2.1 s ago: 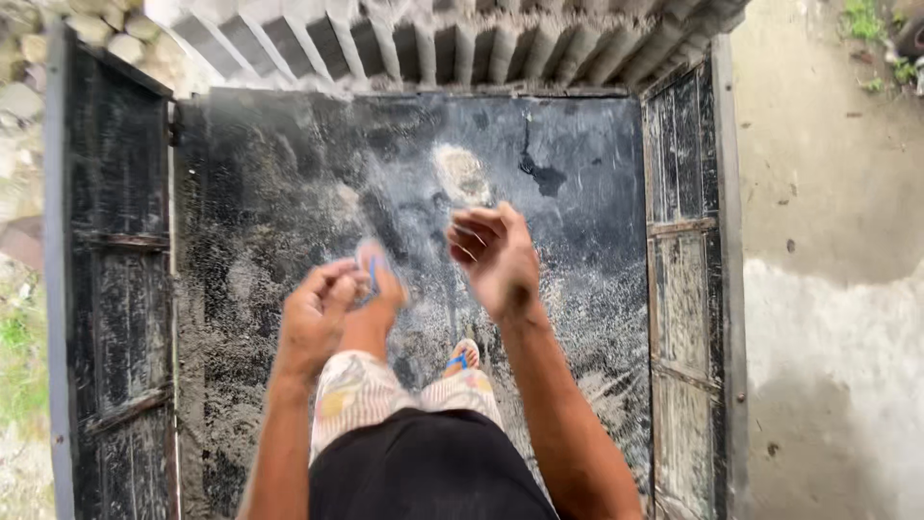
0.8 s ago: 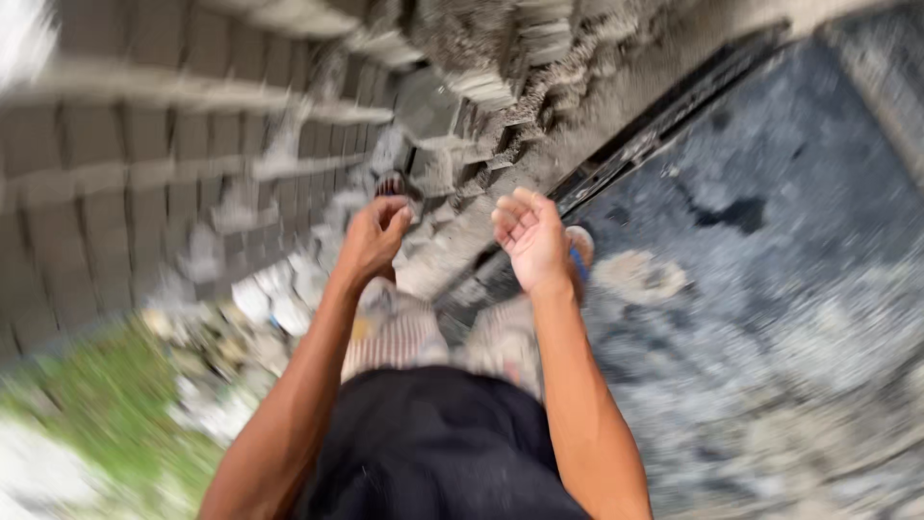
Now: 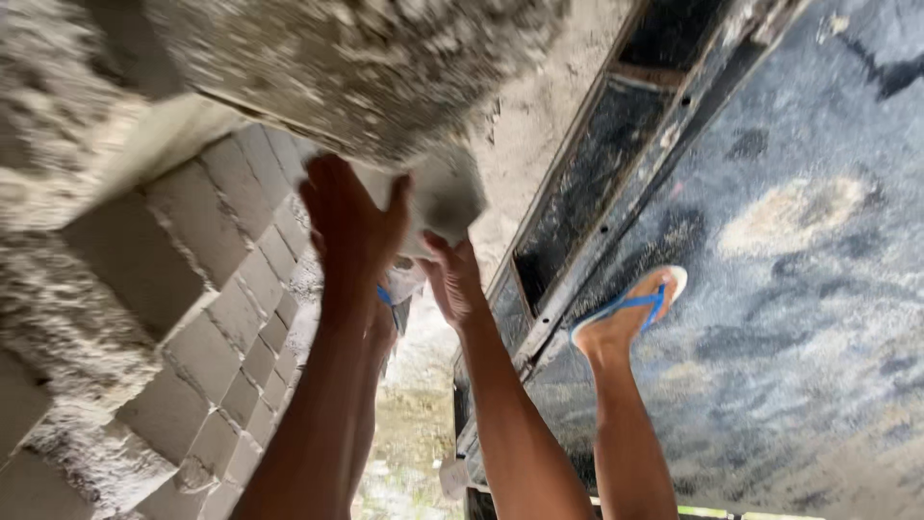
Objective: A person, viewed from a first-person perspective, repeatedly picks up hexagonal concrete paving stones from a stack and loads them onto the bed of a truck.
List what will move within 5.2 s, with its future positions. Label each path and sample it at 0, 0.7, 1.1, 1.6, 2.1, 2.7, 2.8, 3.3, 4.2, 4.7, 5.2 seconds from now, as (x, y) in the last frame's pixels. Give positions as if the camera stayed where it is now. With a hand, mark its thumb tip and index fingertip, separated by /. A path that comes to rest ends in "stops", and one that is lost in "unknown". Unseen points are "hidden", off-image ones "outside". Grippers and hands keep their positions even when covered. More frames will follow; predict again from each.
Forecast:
smooth hexagonal concrete paver: (426, 195) (508, 231) (576, 270) outside outside outside outside outside outside outside outside
smooth hexagonal concrete paver: hidden (399, 219) (416, 175) outside hidden outside outside outside outside outside outside
left hand: (408, 181)/(338, 158) (360, 199)/(327, 198) (411, 215)/(367, 231) outside outside outside outside outside outside outside outside
right hand: (422, 230)/(443, 198) (495, 273)/(573, 243) (562, 318)/(643, 285) outside outside outside outside outside outside outside outside

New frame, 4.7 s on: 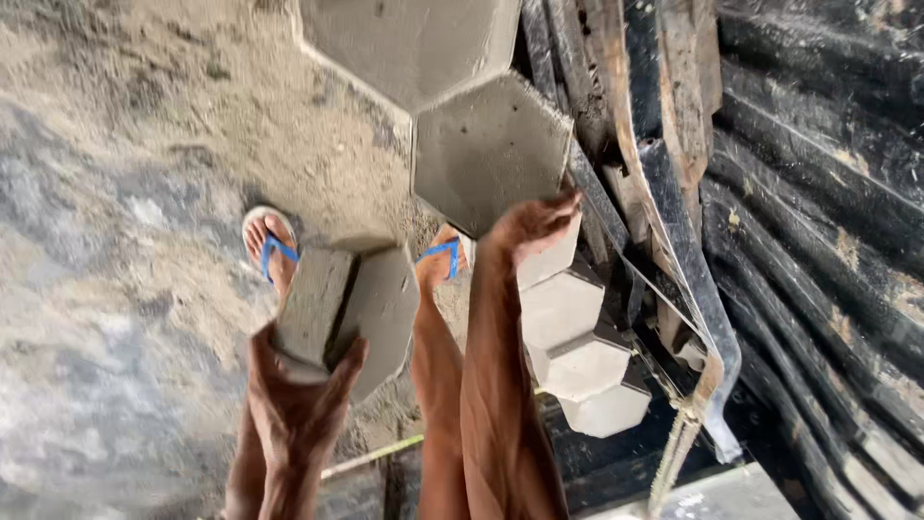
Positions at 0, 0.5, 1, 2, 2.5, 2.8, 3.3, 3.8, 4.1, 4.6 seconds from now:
smooth hexagonal concrete paver: (488, 156) (482, 129) hidden hidden hidden hidden hidden hidden hidden hidden
smooth hexagonal concrete paver: (348, 318) (457, 282) (475, 155) (466, 153) (466, 153) (515, 134) (520, 153) (468, 158) (468, 158) hidden
left hand: (356, 346)/(284, 326) (439, 315)/(364, 229) (344, 111)/(333, 99) outside/(371, 39) (405, 125)/(367, 115) (276, 223)/(225, 196) (484, 152)/(417, 98) outside/(34, 362) outside unknown
right hand: (568, 195)/(567, 185) (570, 234)/(532, 213) (625, 121)/(589, 91) outside/(535, 1) (609, 115)/(611, 106) (592, 116)/(597, 160) (568, 201)/(618, 172) (409, 464)/(424, 336) unknown

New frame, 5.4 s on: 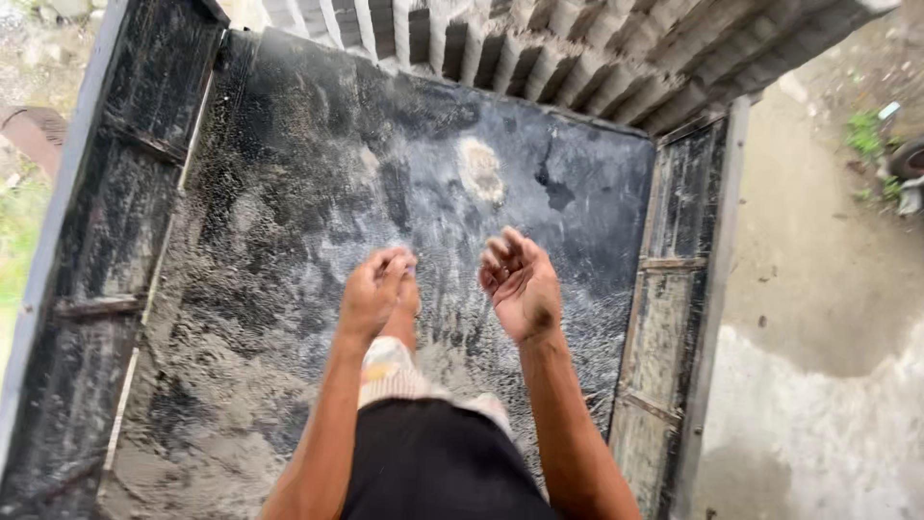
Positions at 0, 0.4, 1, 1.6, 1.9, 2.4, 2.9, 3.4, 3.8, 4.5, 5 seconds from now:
smooth hexagonal concrete paver: hidden outside outside outside outside outside outside (487, 17) (482, 23) (485, 30) outside
smooth hexagonal concrete paver: hidden hidden hidden hidden hidden hidden outside (478, 4) (483, 1) (482, 3) outside
left hand: (405, 264)/(412, 255) (427, 48)/(433, 53) outside outside outside outside outside outside outside outside outside
right hand: (531, 248)/(510, 238) (527, 70)/(509, 61) outside outside outside outside/(502, 16) outside/(483, 23) (485, 10)/(485, 36) (482, 15)/(481, 43) (480, 21)/(485, 48) outside/(474, 17)

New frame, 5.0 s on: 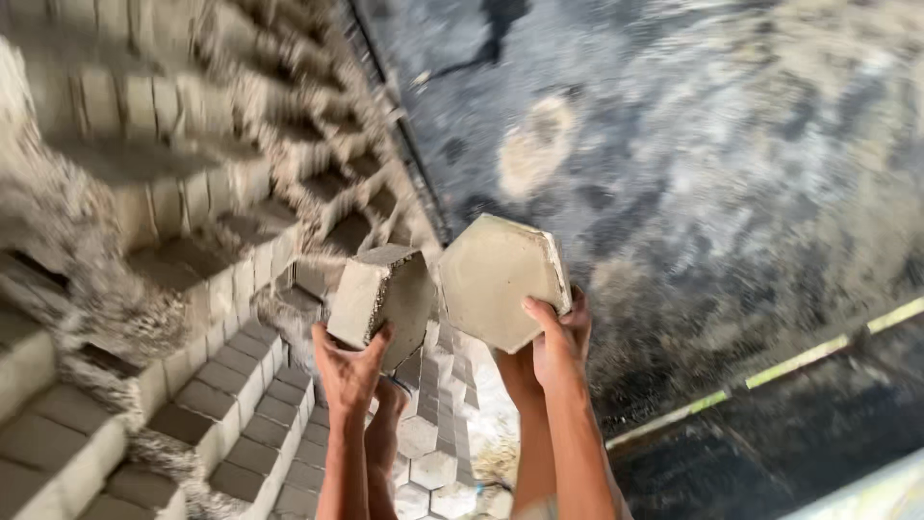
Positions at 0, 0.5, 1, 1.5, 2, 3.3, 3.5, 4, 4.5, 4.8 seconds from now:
smooth hexagonal concrete paver: (502, 282) outside outside outside outside outside outside hidden hidden hidden
smooth hexagonal concrete paver: (383, 305) outside outside outside outside outside outside outside outside outside
left hand: (393, 331)/(346, 327) outside/(814, 110) outside outside outside outside outside outside outside outside
right hand: (517, 297)/(552, 282) outside outside outside outside outside outside outside outside outside

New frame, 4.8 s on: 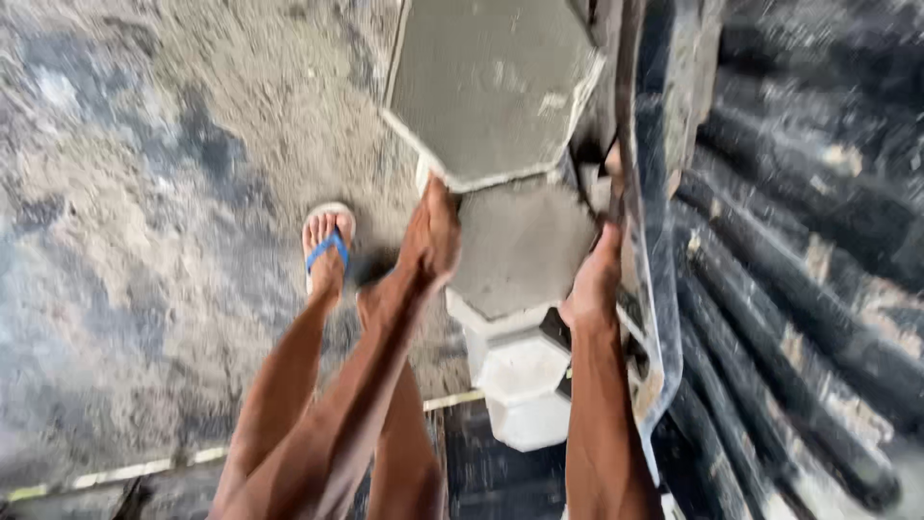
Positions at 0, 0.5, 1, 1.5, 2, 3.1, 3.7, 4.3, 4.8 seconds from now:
smooth hexagonal concrete paver: (520, 247) (477, 239) (477, 239) hidden hidden hidden hidden hidden hidden
left hand: (347, 226)/(341, 206) (317, 363)/(306, 314) unknown
right hand: (586, 192)/(584, 195) (626, 418)/(583, 335) unknown

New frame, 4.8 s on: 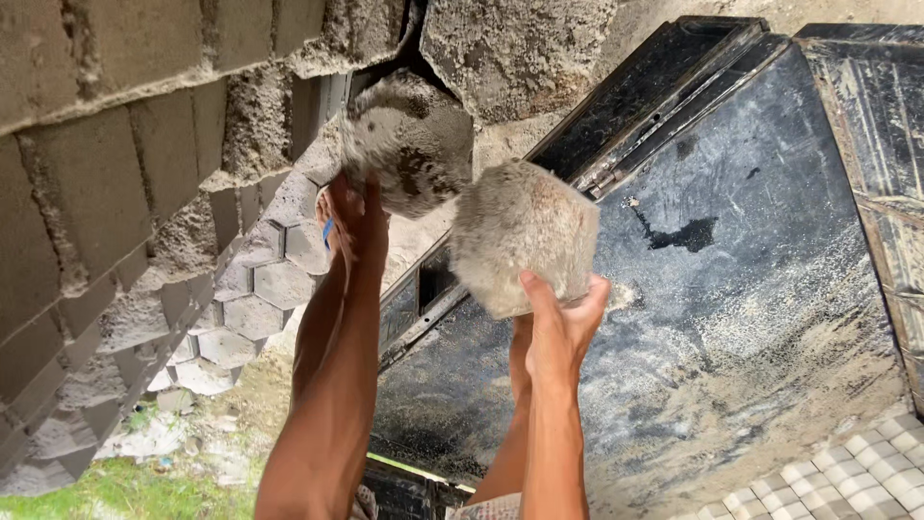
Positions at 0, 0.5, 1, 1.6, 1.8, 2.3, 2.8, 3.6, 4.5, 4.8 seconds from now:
rough hexagonal concrete paver: (524, 238) (546, 207) (616, 339) outside outside outside outside outside outside outside
rough hexagonal concrete paver: (409, 144) (401, 137) (463, 225) (839, 413) outside outside outside outside outside outside
left hand: (389, 187)/(354, 162) (372, 171)/(340, 191) (498, 316)/(420, 250) (840, 473)/(873, 416) outside outside outside outside outside outside
right hand: (509, 277)/(563, 270) (516, 241)/(565, 241) (545, 337)/(590, 333) (849, 510)/(819, 495) outside outside outside outside outside outside

